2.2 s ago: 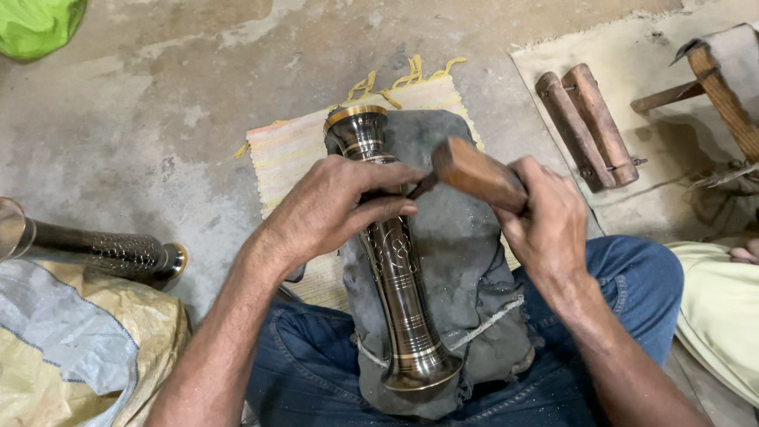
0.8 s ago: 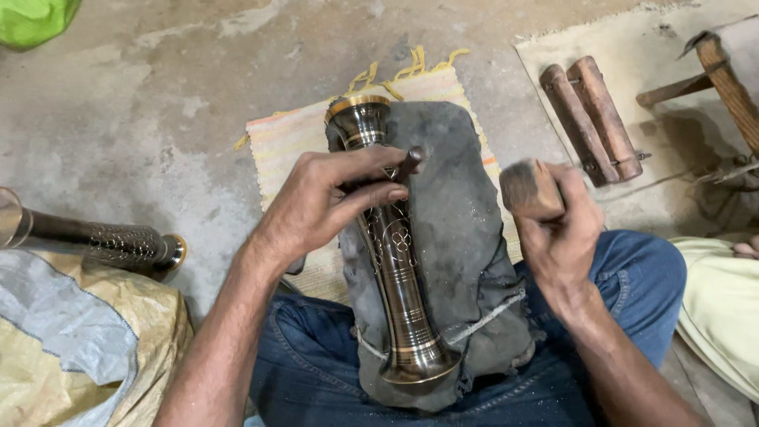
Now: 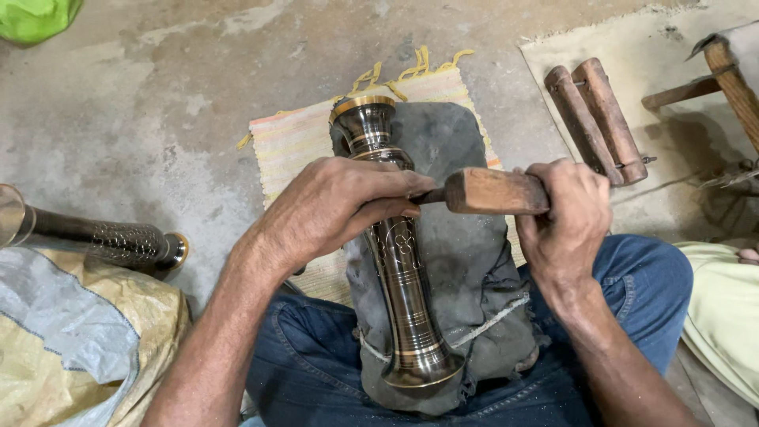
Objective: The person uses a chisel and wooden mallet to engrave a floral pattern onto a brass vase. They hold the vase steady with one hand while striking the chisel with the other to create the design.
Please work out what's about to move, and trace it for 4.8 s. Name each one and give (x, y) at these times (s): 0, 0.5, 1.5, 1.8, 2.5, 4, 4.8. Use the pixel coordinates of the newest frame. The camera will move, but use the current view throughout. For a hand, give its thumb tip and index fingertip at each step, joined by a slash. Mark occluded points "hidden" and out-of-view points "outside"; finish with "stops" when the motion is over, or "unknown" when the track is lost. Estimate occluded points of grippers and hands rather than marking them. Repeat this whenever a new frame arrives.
wooden mallet: (512, 193) (508, 161) (416, 73) (378, 82) (484, 102) (512, 186) (463, 128)
small metal chisel: (425, 198) (392, 186) (334, 173) (340, 172) (392, 151) (420, 194) (372, 173)
left hand: (407, 216)/(428, 186) (385, 205)/(385, 166) (351, 177)/(328, 163) (356, 175)/(327, 156) (397, 178)/(385, 138) (408, 209)/(429, 176) (377, 186)/(371, 151)
right hand: (524, 184)/(540, 178) (502, 176)/(516, 146) (415, 70)/(415, 49) (392, 65)/(383, 49) (496, 142)/(510, 116) (516, 184)/(533, 171) (480, 137)/(491, 113)

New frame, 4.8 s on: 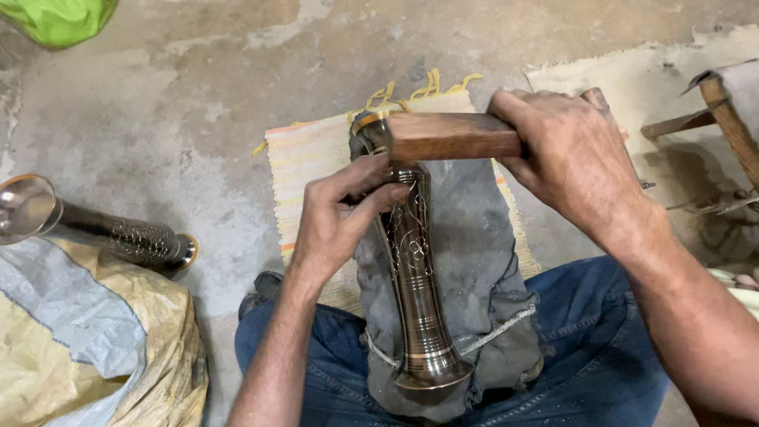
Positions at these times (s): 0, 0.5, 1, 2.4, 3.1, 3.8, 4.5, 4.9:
wooden mallet: (480, 135) (385, 72) (439, 68) (514, 177) (466, 114) (366, 80) (475, 57) (510, 110)
small metal chisel: (391, 173) (351, 172) (382, 149) (431, 184) (387, 165) (346, 168) (398, 135) (409, 146)
left hand: (396, 186)/(392, 152) (368, 172)/(343, 163) (394, 166)/(378, 137) (424, 202)/(440, 168) (389, 180)/(383, 146) (360, 167)/(338, 157) (403, 161)/(393, 131) (408, 170)/(409, 132)
right hand: (496, 144)/(508, 122) (408, 62)/(410, 42) (469, 73)/(464, 51) (526, 175)/(541, 163) (490, 121)/(491, 91) (393, 50)/(383, 45) (493, 99)/(498, 73) (507, 153)/(522, 123)

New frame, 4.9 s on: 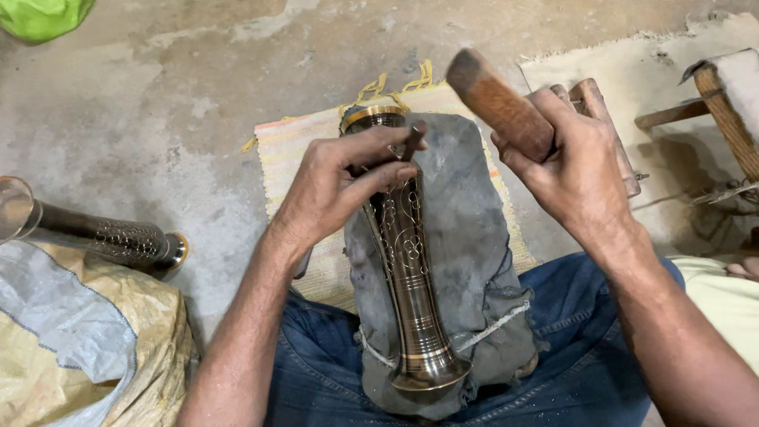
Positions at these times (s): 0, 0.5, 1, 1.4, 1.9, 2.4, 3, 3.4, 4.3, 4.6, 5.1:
wooden mallet: (510, 113) (513, 155) (488, 82) (426, 62) (403, 138) (425, 100) (456, 84) (472, 92) (535, 145) (496, 151) (467, 69)
small metal chisel: (408, 149) (424, 172) (387, 146) (360, 148) (303, 174) (359, 155) (371, 152) (401, 139) (449, 160) (436, 151) (386, 135)
left hand: (407, 174)/(408, 135) (418, 192)/(432, 155) (387, 166)/(383, 130) (374, 169)/(364, 141) (316, 174)/(302, 160) (380, 164)/(349, 146) (384, 160)/(356, 144) (406, 158)/(393, 126) (440, 180)/(450, 148) (432, 172)/(437, 131) (395, 153)/(380, 123)
right hand: (507, 156)/(522, 126) (529, 154)/(540, 141) (501, 125)/(513, 104) (450, 84)/(452, 61) (387, 189)/(390, 106) (444, 129)/(441, 84) (478, 64)/(475, 52) (493, 98)/(497, 74) (511, 174)/(531, 157) (513, 167)/(527, 150) (485, 109)/(483, 82)

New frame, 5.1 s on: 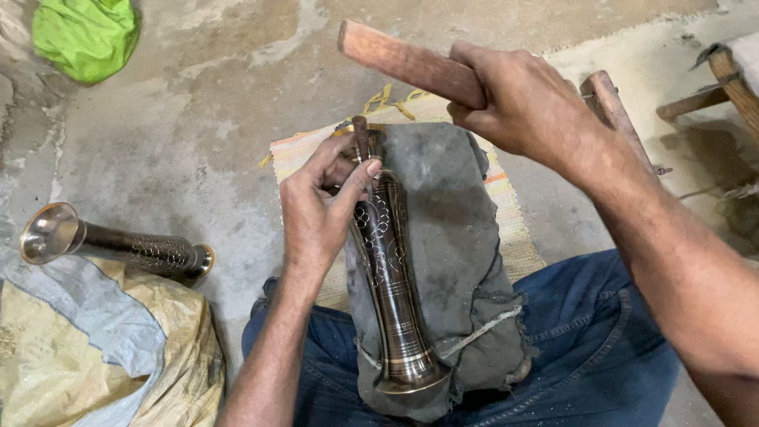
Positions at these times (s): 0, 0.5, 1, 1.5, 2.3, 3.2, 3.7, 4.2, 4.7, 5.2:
wooden mallet: (441, 76) (392, 69) (379, 79) (437, 95) (444, 96) (373, 95) (408, 70) (411, 86) (390, 129) (354, 163)
small metal chisel: (364, 148) (324, 167) (333, 159) (371, 146) (371, 147) (326, 175) (346, 149) (354, 151) (287, 210) (338, 266)
left hand: (373, 165)/(359, 137) (341, 171)/(317, 162) (351, 170)/(326, 153) (376, 165)/(366, 135) (370, 172)/(361, 138) (339, 175)/(317, 163) (355, 168)/(348, 138) (356, 174)/(350, 139) (291, 212)/(285, 201) (342, 263)/(340, 254)
right hand: (464, 113)/(458, 87) (415, 82)/(402, 50) (410, 73)/(412, 63) (461, 112)/(465, 84) (469, 122)/(482, 101) (389, 82)/(383, 65) (434, 85)/(431, 55) (433, 100)/(444, 74) (380, 175)/(395, 115) (348, 212)/(368, 128)

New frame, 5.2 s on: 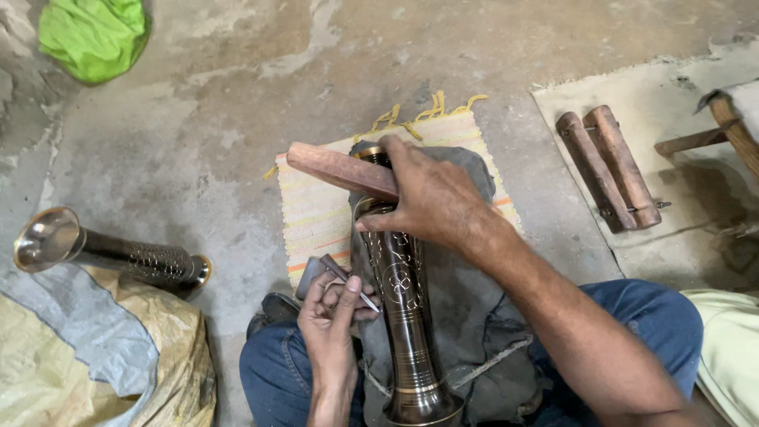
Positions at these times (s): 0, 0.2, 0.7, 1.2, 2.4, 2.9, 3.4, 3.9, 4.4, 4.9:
wooden mallet: (374, 180) (425, 167) (467, 158) (501, 148) (418, 109) (500, 198) (507, 203) (478, 140) (405, 115) (377, 107)
small metal chisel: (349, 282) (318, 241) (407, 179) (415, 178) (386, 168) (425, 197) (428, 206) (386, 181) (351, 185) (339, 190)
left hand: (354, 280)/(351, 270) (332, 243)/(326, 228) (406, 198)/(408, 164) (407, 208)/(405, 173) (393, 187)/(378, 154) (417, 214)/(429, 178) (410, 225)/(426, 194) (388, 202)/(386, 161) (361, 194)/(352, 168) (358, 201)/(345, 181)
right hand: (365, 230)/(389, 146) (406, 199)/(426, 143) (485, 187)/(489, 141) (497, 172)/(518, 153) (438, 123)/(444, 96) (516, 208)/(528, 194) (516, 217)/(531, 193) (493, 170)/(505, 145) (443, 112)/(427, 97) (399, 116)/(386, 90)

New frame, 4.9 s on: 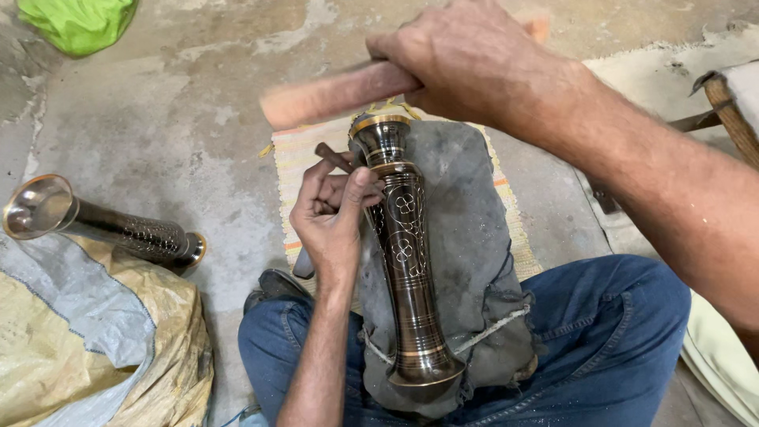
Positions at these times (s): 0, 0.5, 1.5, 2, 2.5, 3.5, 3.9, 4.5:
wooden mallet: (385, 81) (475, 136) (427, 97) (347, 88) (385, 84) (471, 103) (386, 87) (320, 112)
small metal chisel: (345, 165) (405, 166) (359, 166) (338, 184) (360, 165) (387, 172) (348, 178) (333, 203)
left hand: (365, 175)/(350, 157) (405, 184)/(400, 147) (372, 176)/(361, 150) (351, 184)/(338, 177) (376, 180)/(361, 152) (385, 193)/(381, 159) (362, 188)/(350, 167) (345, 199)/(330, 198)
right hand: (406, 90)/(395, 63) (500, 154)/(515, 134) (441, 94)/(442, 78) (388, 90)/(378, 70) (409, 87)/(404, 68) (483, 144)/(497, 111) (412, 98)/(406, 75) (359, 90)/(356, 83)

